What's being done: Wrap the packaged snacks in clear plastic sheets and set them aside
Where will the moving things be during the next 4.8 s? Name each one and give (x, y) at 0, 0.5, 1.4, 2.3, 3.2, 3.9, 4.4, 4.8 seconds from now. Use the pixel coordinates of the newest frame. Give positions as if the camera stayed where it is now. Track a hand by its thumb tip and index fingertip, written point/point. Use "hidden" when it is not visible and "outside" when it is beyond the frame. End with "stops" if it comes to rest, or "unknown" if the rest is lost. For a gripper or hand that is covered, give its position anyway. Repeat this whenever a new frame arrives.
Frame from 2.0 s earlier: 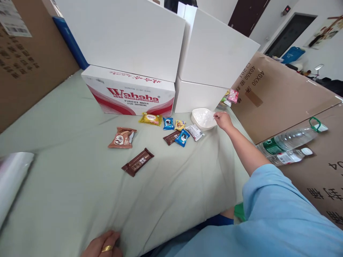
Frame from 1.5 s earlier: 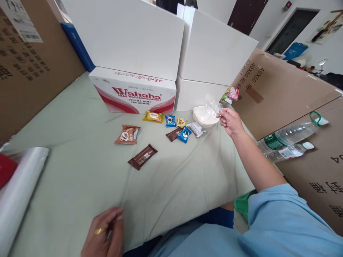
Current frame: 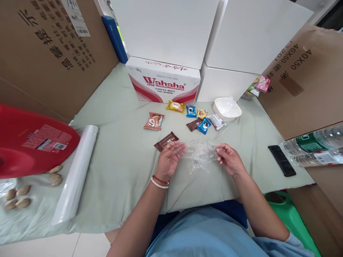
clear plastic sheet: (200, 154) (200, 157) (196, 162) (196, 170) (192, 171) (195, 168) (196, 165) (197, 166)
left hand: (179, 148)/(178, 143) (179, 143)/(176, 146) (158, 165)/(160, 163) (178, 188)/(185, 159) (172, 195)/(175, 160) (167, 174)/(172, 157) (167, 172)/(169, 161) (182, 171)/(183, 166)
right hand: (216, 149)/(216, 147) (223, 152)/(223, 147) (195, 194)/(195, 198) (220, 162)/(216, 161) (224, 153)/(224, 153) (180, 225)/(169, 213) (167, 208)/(160, 198) (161, 215)/(155, 200)

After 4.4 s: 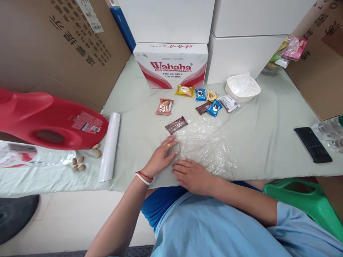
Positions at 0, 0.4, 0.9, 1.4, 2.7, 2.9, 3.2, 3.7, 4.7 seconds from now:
clear plastic sheet: (205, 146) (205, 147) (201, 149) (203, 150) (202, 158) (204, 156) (203, 156) hidden hidden
long dark brown snack packet: (176, 125) (176, 125) (176, 125) (176, 125) (184, 117) (194, 114) (192, 114) (192, 114) (194, 117)
small dark brown snack packet: (204, 108) (204, 108) (204, 108) (204, 108) hidden hidden hidden (197, 104) (193, 110)
left hand: (177, 151)/(179, 142) (190, 150)/(191, 146) (188, 148)/(182, 135) (188, 149)/(180, 135) (186, 159)/(181, 145) stops
right hand: (177, 181)/(172, 172) (173, 185)/(168, 174) (201, 160)/(199, 146) (233, 127)/(231, 123) (187, 122)/(184, 116) (190, 115)/(193, 116) (196, 106)/(199, 106) (196, 112)/(197, 106) (192, 117)/(197, 111)

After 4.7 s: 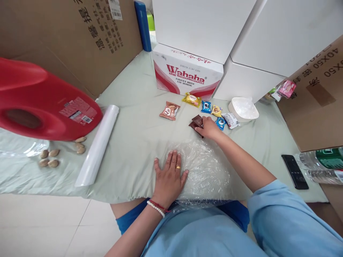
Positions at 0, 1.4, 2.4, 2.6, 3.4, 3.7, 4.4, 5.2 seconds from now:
long dark brown snack packet: (197, 128) (197, 164) (199, 164) stops
small dark brown snack packet: (197, 121) (196, 159) (197, 160) (197, 160) (198, 162) stops
right hand: (196, 127)/(200, 122) (201, 171)/(197, 157) (201, 169)/(195, 157) (201, 169)/(195, 157) (203, 171)/(198, 157) (227, 205)/(219, 190) (199, 172)/(194, 159) (223, 204)/(213, 185)

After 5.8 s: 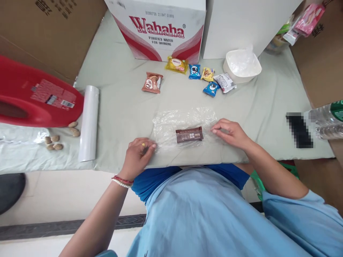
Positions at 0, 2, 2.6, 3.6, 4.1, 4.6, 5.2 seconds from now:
clear plastic sheet: (186, 130) (178, 137) (193, 132) (186, 130) (184, 130) (193, 131) (201, 131)
long dark brown snack packet: (189, 135) (187, 134) (190, 132) (186, 130) (184, 130) (194, 131) (201, 132)
small dark brown snack packet: (189, 131) (187, 133) (190, 130) (186, 129) (184, 129) (194, 131) (201, 131)
right hand: (213, 132)/(211, 134) (188, 148)/(183, 145) (187, 148)/(186, 147) (196, 126)/(195, 129) (190, 129)/(189, 131) (207, 131)/(201, 132) (209, 135)/(204, 129)

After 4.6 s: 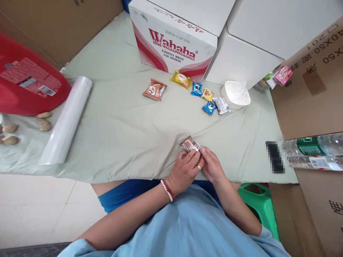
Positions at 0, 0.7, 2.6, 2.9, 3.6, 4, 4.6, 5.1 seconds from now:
clear plastic sheet: (190, 146) (197, 147) (270, 91) hidden hidden hidden hidden hidden
long dark brown snack packet: (190, 146) (197, 147) (270, 91) hidden hidden hidden hidden hidden
small dark brown snack packet: (190, 145) (197, 146) (270, 91) hidden hidden hidden hidden hidden
clear plastic sheet: hidden hidden hidden hidden (237, 91) (186, 123) (193, 119) (191, 116)
left hand: (198, 163)/(205, 158) (198, 153)/(192, 145) unknown
right hand: (204, 148)/(197, 147) (205, 152)/(200, 145) (274, 92)/(268, 97) (250, 90)/(252, 90) (241, 96)/(241, 99) (187, 129)/(190, 130) (208, 119)/(209, 119) (204, 122)/(203, 119)

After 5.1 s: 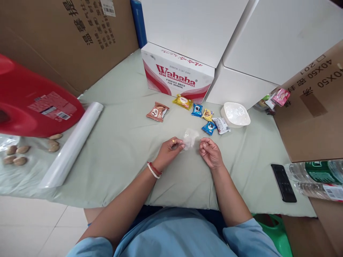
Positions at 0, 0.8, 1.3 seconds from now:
clear plastic sheet: (190, 138) (190, 146) (192, 145)
left hand: (187, 146)/(184, 146) (175, 137)/(178, 147) (179, 138)/(179, 141)
right hand: (203, 145)/(202, 141) (205, 143)/(205, 142) (211, 141)/(212, 140)

